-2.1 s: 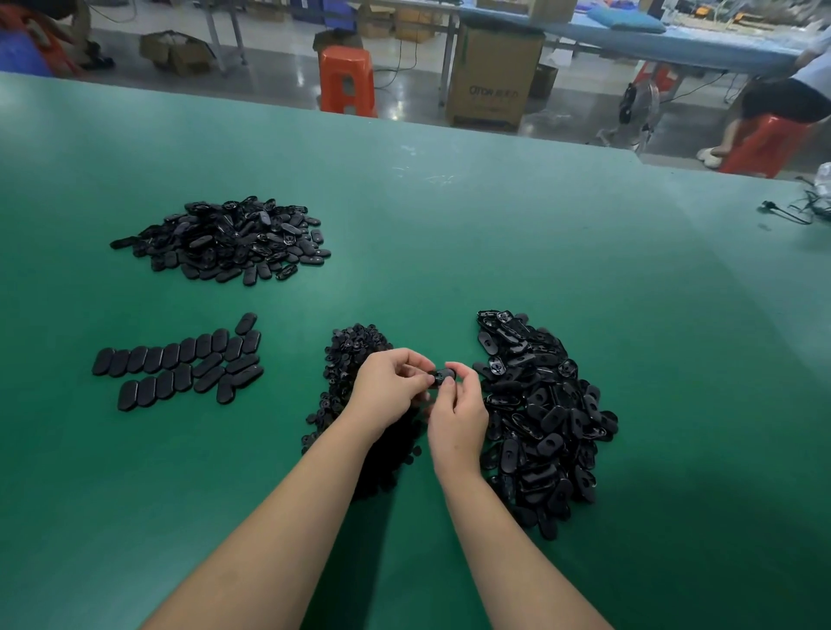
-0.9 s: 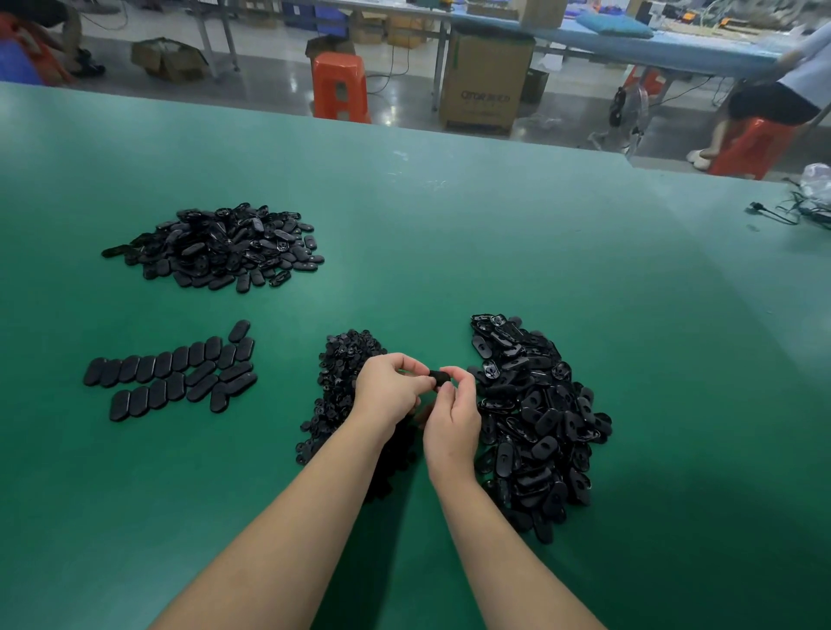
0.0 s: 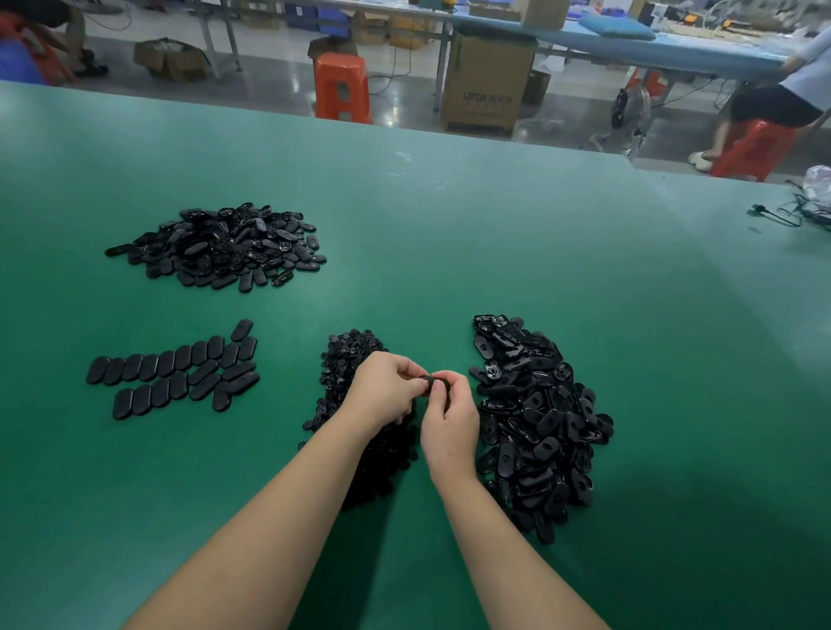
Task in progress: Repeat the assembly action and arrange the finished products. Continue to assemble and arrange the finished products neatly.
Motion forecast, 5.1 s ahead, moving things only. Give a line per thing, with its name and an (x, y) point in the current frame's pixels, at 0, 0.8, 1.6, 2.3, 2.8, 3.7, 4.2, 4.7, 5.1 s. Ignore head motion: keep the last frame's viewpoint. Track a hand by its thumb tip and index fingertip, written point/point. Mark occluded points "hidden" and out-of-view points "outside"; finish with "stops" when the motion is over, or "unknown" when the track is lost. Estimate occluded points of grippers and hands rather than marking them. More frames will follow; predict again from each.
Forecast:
black oval plastic shell: (436, 381) (437, 382) (381, 370) (276, 372) (203, 374) stops
black oval plastic shell: hidden hidden hidden hidden hidden (488, 340) (448, 378) (437, 388) (437, 388)
left hand: (422, 382)/(425, 383) (426, 381)/(426, 385) (382, 375)/(374, 364) (250, 370)/(252, 364) (299, 383)/(307, 387) (311, 388)/(323, 383) (308, 385)/(315, 380) (311, 384)/(316, 382) (306, 384)/(310, 384)
right hand: (440, 384)/(432, 382) (442, 384)/(434, 381) (442, 380)/(432, 376) (432, 380)/(423, 388) (425, 387)/(417, 388) (492, 359)/(492, 341) (457, 377)/(455, 372) (454, 384)/(444, 384) (454, 384)/(444, 384)

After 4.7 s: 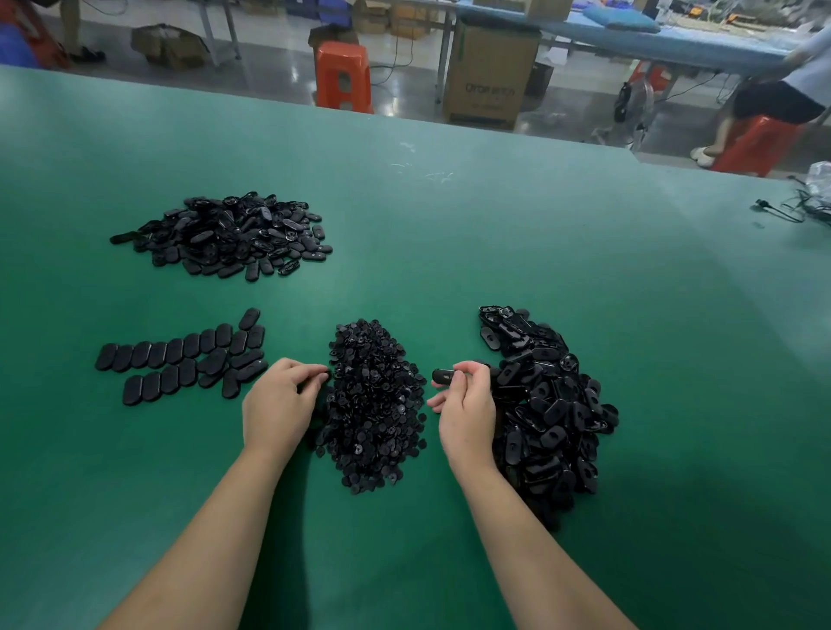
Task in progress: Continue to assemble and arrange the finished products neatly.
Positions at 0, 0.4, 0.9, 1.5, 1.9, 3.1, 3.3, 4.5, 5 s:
left hand: (320, 373)/(324, 371) (315, 373)/(318, 372) (324, 374)/(326, 370) (326, 376)/(327, 381) (428, 369)/(430, 370) (434, 363)/(443, 364) (441, 362)/(449, 364) (441, 368)/(449, 352) (444, 370)/(449, 367)

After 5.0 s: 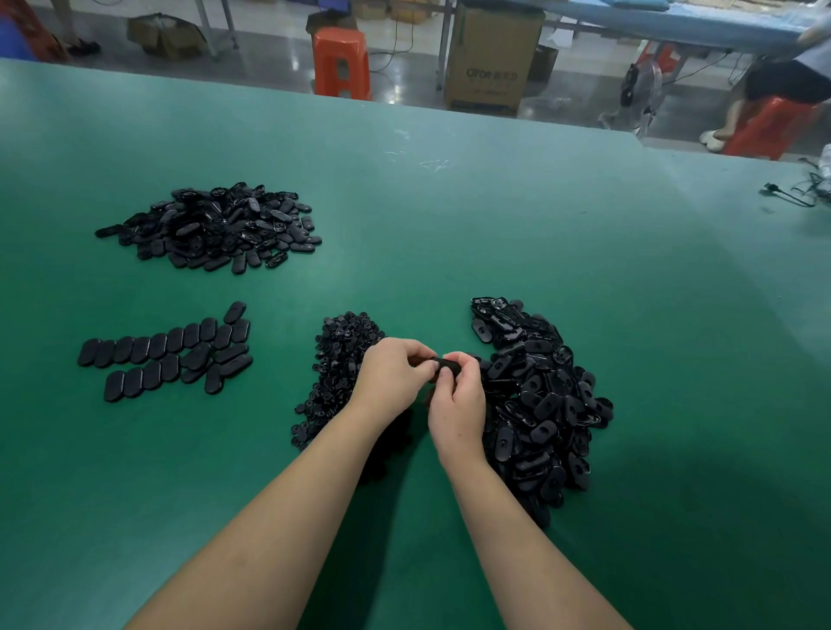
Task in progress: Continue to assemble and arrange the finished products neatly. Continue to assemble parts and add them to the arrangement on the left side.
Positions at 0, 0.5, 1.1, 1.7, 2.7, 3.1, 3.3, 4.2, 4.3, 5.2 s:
black oval plastic shell: (445, 366) (444, 367) (446, 367) (436, 366) (261, 350) (190, 343) stops
black oval plastic shell: hidden hidden hidden hidden hidden hidden hidden (447, 334) (437, 343) (440, 370)
left hand: (432, 364)/(437, 361) (431, 366)/(431, 365) (432, 364)/(431, 367) (433, 365)/(444, 348) (242, 344)/(245, 330) (286, 359)/(294, 357) (289, 357)/(297, 358) (287, 364)/(306, 352) (289, 369)/(313, 361) (306, 362)/(306, 359)
right hand: (446, 371)/(443, 361) (443, 371)/(438, 363) (445, 372)/(438, 362) (448, 366)/(444, 364) (433, 365)/(430, 366) (428, 367)/(423, 374) (421, 365)/(416, 369) (443, 333)/(441, 319) (436, 345)/(428, 335) (439, 372)/(430, 366)

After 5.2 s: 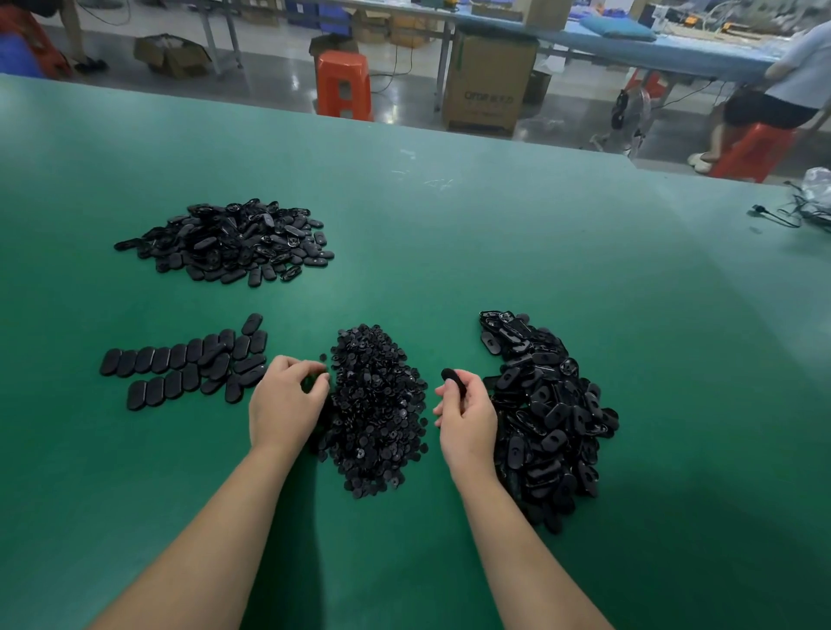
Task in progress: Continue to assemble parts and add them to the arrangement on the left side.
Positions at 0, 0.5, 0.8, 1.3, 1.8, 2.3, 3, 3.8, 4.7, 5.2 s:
small black round button: (323, 357) (323, 364) (323, 369) (320, 369) (309, 364) (418, 364) hidden hidden hidden hidden
left hand: (322, 373)/(322, 370) (318, 368)/(319, 348) (321, 368)/(321, 368) (318, 369)/(311, 371) (302, 354)/(300, 363) (413, 368)/(417, 362) (432, 374)/(438, 376) (439, 376)/(436, 365) (438, 377)/(437, 377) (437, 380)/(435, 384)

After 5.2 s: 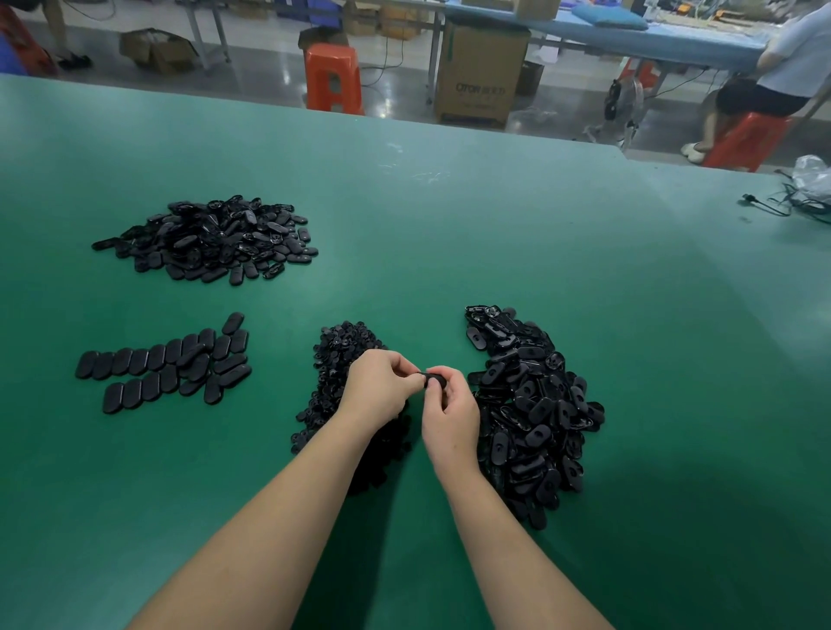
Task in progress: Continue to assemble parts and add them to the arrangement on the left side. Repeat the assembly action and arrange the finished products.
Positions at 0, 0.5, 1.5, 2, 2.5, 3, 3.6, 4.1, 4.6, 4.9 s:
black oval plastic shell: (435, 379) (438, 377) (225, 347) stops
black oval plastic shell: hidden hidden hidden hidden hidden hidden hidden (453, 334) (429, 369) (428, 373)
left hand: (421, 377)/(418, 381) (418, 371)/(422, 372) (230, 354)/(204, 360) (282, 360)/(285, 355) (287, 372)/(312, 352) (294, 373)/(312, 364) (307, 372)/(313, 370) (313, 374)/(318, 369) (297, 368)/(302, 373) (294, 373)/(296, 381)
right hand: (432, 381)/(426, 378) (433, 376)/(431, 377) (428, 372)/(420, 384) (426, 372)/(419, 385) (424, 376)/(407, 394) (469, 340)/(479, 345) (452, 350)/(453, 335) (451, 335)/(444, 328) (444, 375)/(443, 353) (439, 379)/(428, 366)

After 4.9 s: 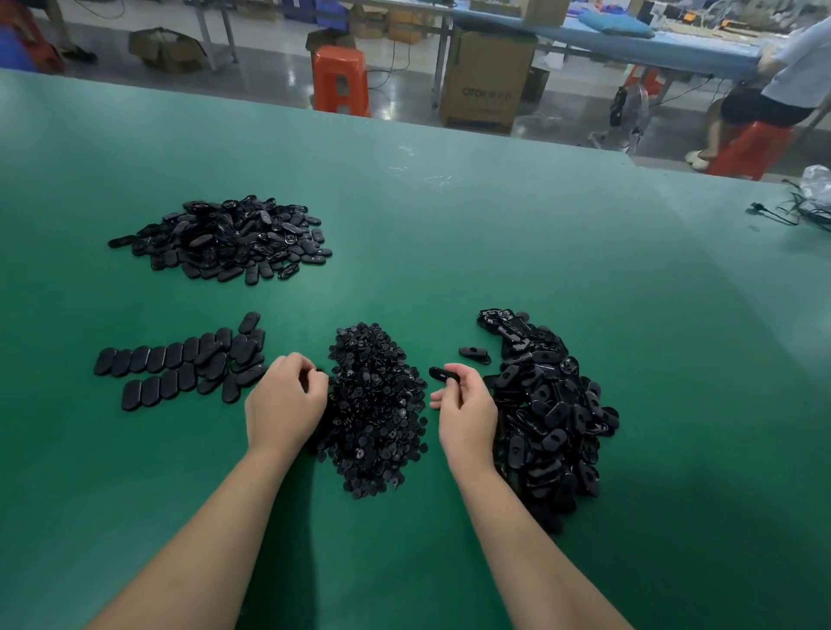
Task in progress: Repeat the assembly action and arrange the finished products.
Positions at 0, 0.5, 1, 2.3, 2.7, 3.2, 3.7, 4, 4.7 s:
left hand: (311, 373)/(312, 381) (299, 372)/(301, 375) (303, 375)/(312, 364) (421, 366)/(422, 357) (431, 367)/(438, 369) (432, 368)/(441, 369) (443, 378)/(437, 375) (436, 373)/(440, 376) (437, 379)/(436, 384)

